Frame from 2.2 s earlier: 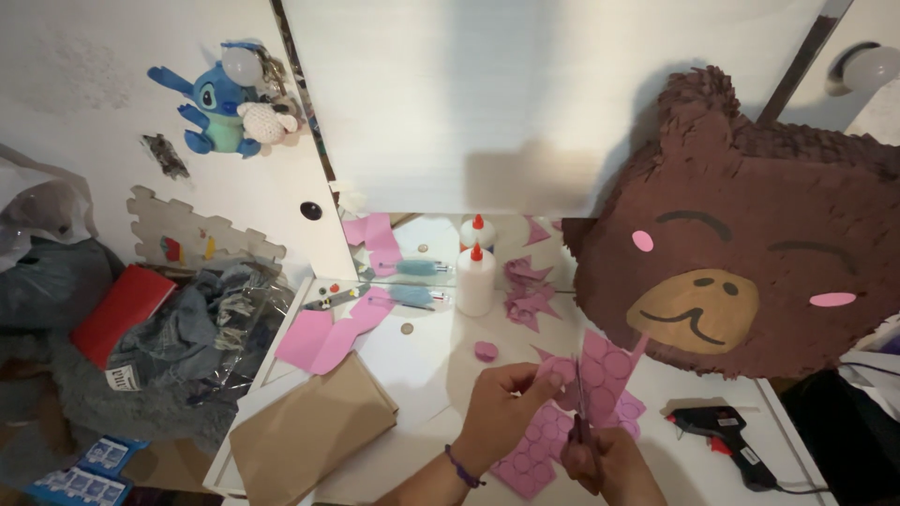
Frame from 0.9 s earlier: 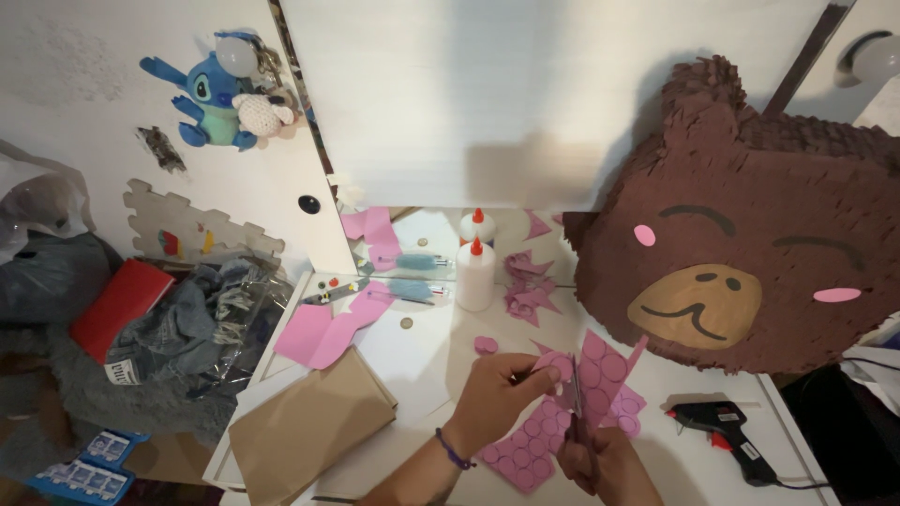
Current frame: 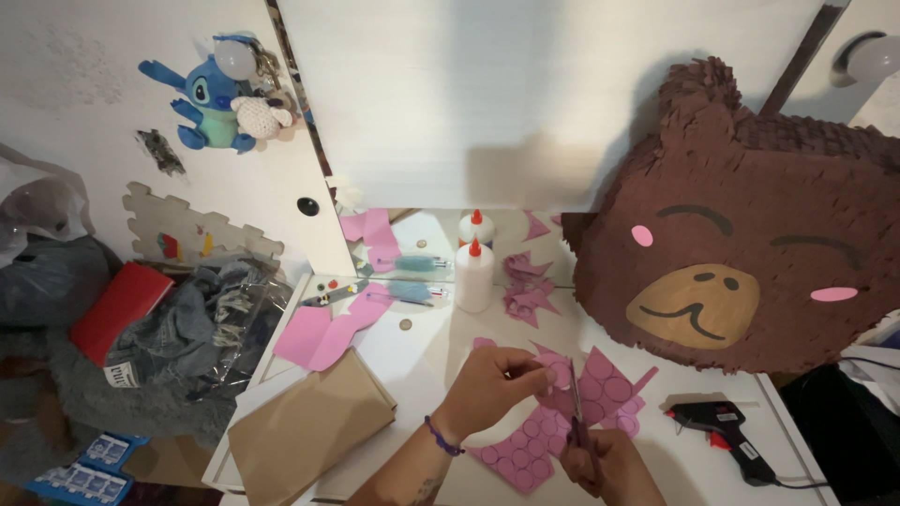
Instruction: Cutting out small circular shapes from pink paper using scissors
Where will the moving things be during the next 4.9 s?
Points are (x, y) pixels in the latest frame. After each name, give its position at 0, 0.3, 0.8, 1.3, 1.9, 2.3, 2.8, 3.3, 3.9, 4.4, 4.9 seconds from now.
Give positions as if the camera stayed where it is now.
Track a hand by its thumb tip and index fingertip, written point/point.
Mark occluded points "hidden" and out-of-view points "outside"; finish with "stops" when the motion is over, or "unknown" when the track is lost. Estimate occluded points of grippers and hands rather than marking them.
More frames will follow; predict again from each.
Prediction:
pink paper strip with drawn circles: (600, 388) (599, 387) (600, 388) (598, 395) (594, 404) (594, 406) (590, 409) (591, 401) (590, 402) (583, 395) (581, 394)
left hand: (549, 373)/(550, 393) (548, 369)/(549, 389) (561, 372)/(555, 397) (562, 376)/(526, 401) (560, 383)/(535, 404) (557, 381)/(550, 395) (549, 371)/(550, 386) (566, 375)/(544, 403) (559, 375)/(528, 397) (559, 370)/(543, 392) (560, 375)/(546, 394)
right hand: (574, 465)/(579, 470) (568, 457)/(575, 472) (572, 461)/(576, 467) (570, 455)/(566, 461) (572, 461)/(567, 454) (581, 462)/(575, 461) (571, 465)/(577, 472) (582, 436)/(577, 453) (574, 457)/(576, 461) (575, 465)/(584, 465) (572, 458)/(576, 463)

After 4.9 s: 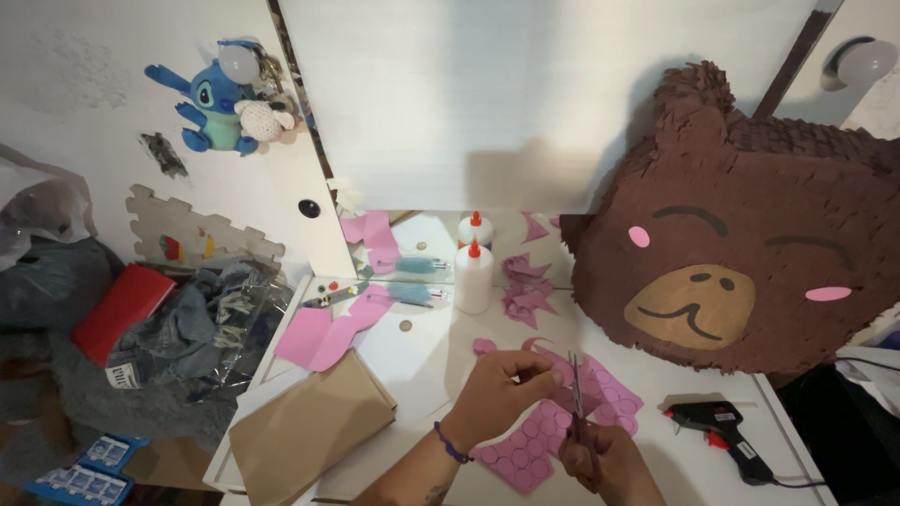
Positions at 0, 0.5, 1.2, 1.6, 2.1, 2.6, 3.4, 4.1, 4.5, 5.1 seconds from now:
scissors: (578, 410) (578, 413) (578, 413) (579, 410) (580, 410) (581, 413) (587, 411) (580, 417) (574, 458) (580, 421)
pink paper strip with drawn circles: (579, 394) (574, 396) (570, 396) (571, 401) (570, 404) (570, 403) (583, 386) (562, 399) (560, 377) (553, 363)
small pink paper circle: hidden hidden hidden hidden hidden (561, 374) (476, 341) (483, 347) stops
left hand: (559, 375)/(545, 394) (557, 370)/(552, 386) (560, 367)/(562, 385) (561, 374)/(547, 395) (564, 373)/(551, 394) (563, 372)/(557, 389) (475, 342)/(478, 347) (544, 412)/(543, 358) (534, 368)/(530, 381) (543, 381)/(537, 370)
right hand: (571, 459)/(575, 464) (573, 462)/(581, 470) (575, 463)/(575, 465) (564, 452)/(571, 463) (573, 457)/(574, 463) (571, 450)/(579, 464) (571, 420)/(579, 451) (567, 434)/(576, 468) (571, 500)/(577, 504) (565, 451)/(562, 468)

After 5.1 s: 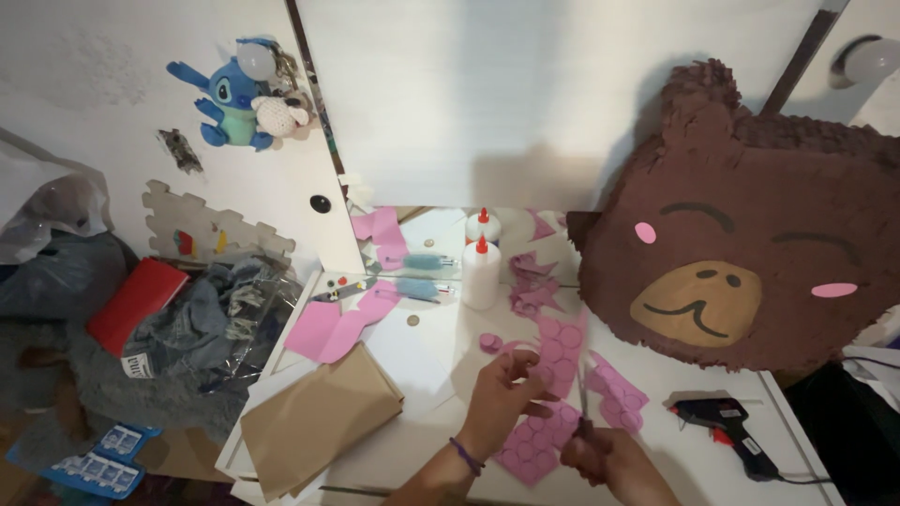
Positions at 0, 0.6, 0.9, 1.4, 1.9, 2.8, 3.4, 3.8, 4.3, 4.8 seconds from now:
scissors: (584, 415) (567, 431) (573, 409) stops
pink paper strip with drawn circles: (558, 356) (554, 334) (561, 339) (557, 337) (561, 337) (569, 343) (574, 349) (575, 349) (593, 350) (594, 361)
left hand: (547, 373)/(542, 363) (542, 358)/(540, 348) (561, 371)/(557, 365) (560, 371)/(552, 363) (561, 374)/(555, 367) (559, 376)/(557, 366) (554, 380)/(552, 368) (551, 379)/(548, 365) (553, 387)/(555, 371) (556, 376)/(553, 396)
right hand: (569, 444)/(566, 461) (561, 469)/(564, 475) (564, 448)/(567, 453) (565, 442)/(563, 446) (576, 447)/(567, 447) (572, 450)/(566, 453) stops

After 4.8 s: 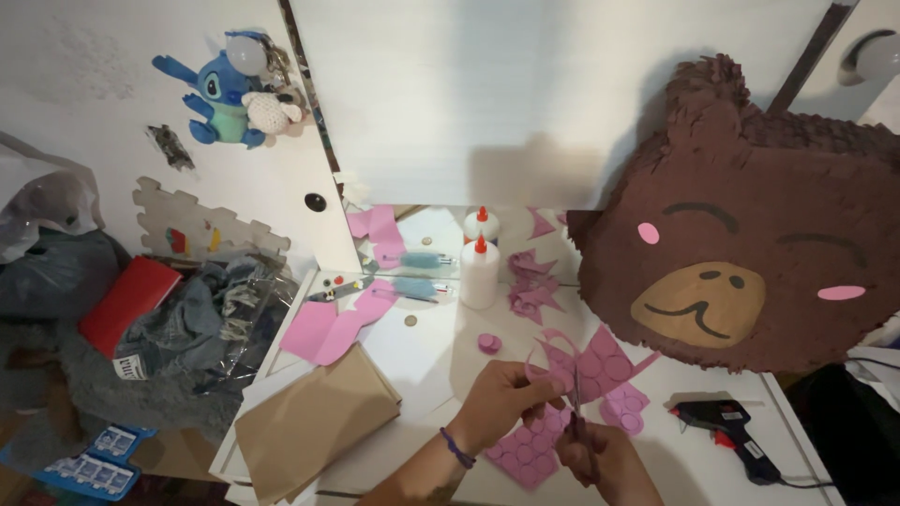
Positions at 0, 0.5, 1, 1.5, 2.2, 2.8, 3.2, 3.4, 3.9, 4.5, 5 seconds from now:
pink paper strip with drawn circles: (600, 367) (599, 368) (600, 377) (599, 387) (600, 395) (604, 397) (604, 400) (603, 399) (601, 400) (595, 404) (591, 404)
right hand: (574, 457)/(565, 451) (580, 462)/(572, 461) (571, 459)/(571, 462) (565, 459)/(573, 467) (573, 459)/(578, 464) (581, 459)/(574, 468) (573, 456)/(569, 456) (574, 457)/(574, 457) (572, 462)/(577, 464) (583, 465)/(574, 457) (583, 469)/(585, 468)

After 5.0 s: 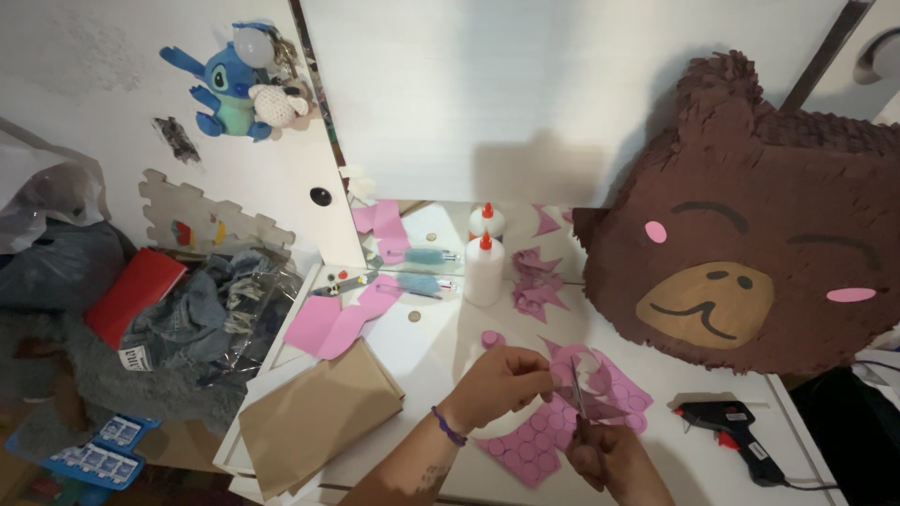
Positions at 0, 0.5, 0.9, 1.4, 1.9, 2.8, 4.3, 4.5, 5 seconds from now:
pink paper strip with drawn circles: (595, 402) (593, 402) (589, 403) (571, 395) (580, 395) (576, 396) stops
left hand: (558, 379)/(548, 398) (555, 374)/(550, 392) (551, 366)/(550, 385) (566, 363)/(566, 385) (578, 368)/(579, 388) (568, 367)/(558, 391) (575, 361)/(581, 370) (568, 360)/(571, 375) (569, 358)/(572, 375)
right hand: (585, 466)/(587, 466) (585, 461)/(586, 463) (578, 466)/(583, 467) (573, 460)/(571, 459) (573, 444)/(569, 453) (575, 452)/(578, 454) (575, 446)/(576, 451) stops

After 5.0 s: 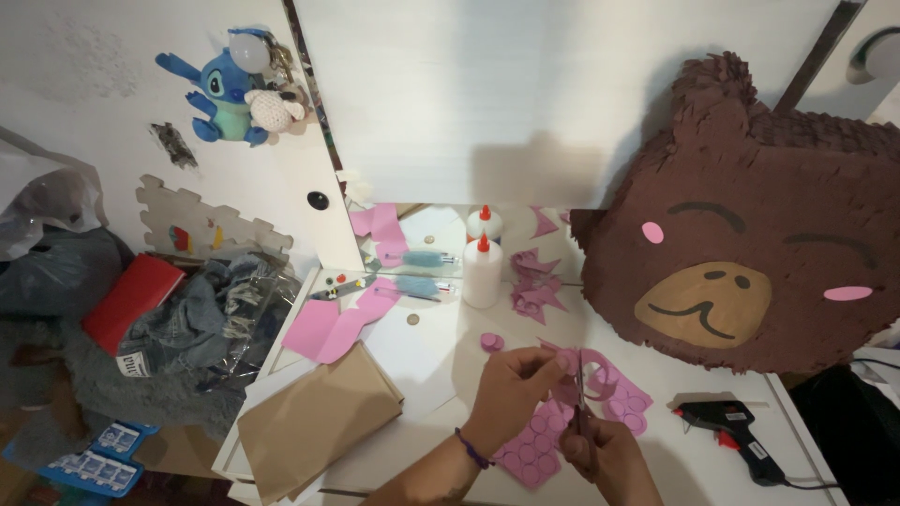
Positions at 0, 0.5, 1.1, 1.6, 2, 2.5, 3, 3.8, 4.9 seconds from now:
scissors: (581, 405) (581, 402) (577, 403) (573, 396) (570, 397) (568, 397) (569, 398) (575, 403) (511, 414)
pink paper strip with drawn circles: (571, 392) (571, 396) (568, 390) (569, 369) (564, 365) (560, 372) (562, 374) (562, 383) (491, 401)
small pink paper circle: hidden hidden hidden hidden hidden hidden hidden (548, 354) (491, 337)
left hand: (566, 359)/(569, 376) (569, 366)/(572, 379) (559, 356)/(558, 373) (558, 352)/(562, 373) (558, 347)/(560, 369) (550, 345)/(552, 358) (553, 350)/(552, 370) (550, 350)/(549, 370) (492, 336)/(486, 343)
right hand: (571, 448)/(569, 452) (576, 446)/(569, 450) (569, 445)/(566, 450) (559, 434)/(563, 434) (566, 435)/(576, 434) (561, 431)/(565, 439) (558, 429)/(567, 437) (563, 428)/(573, 448) (497, 421)/(515, 384)

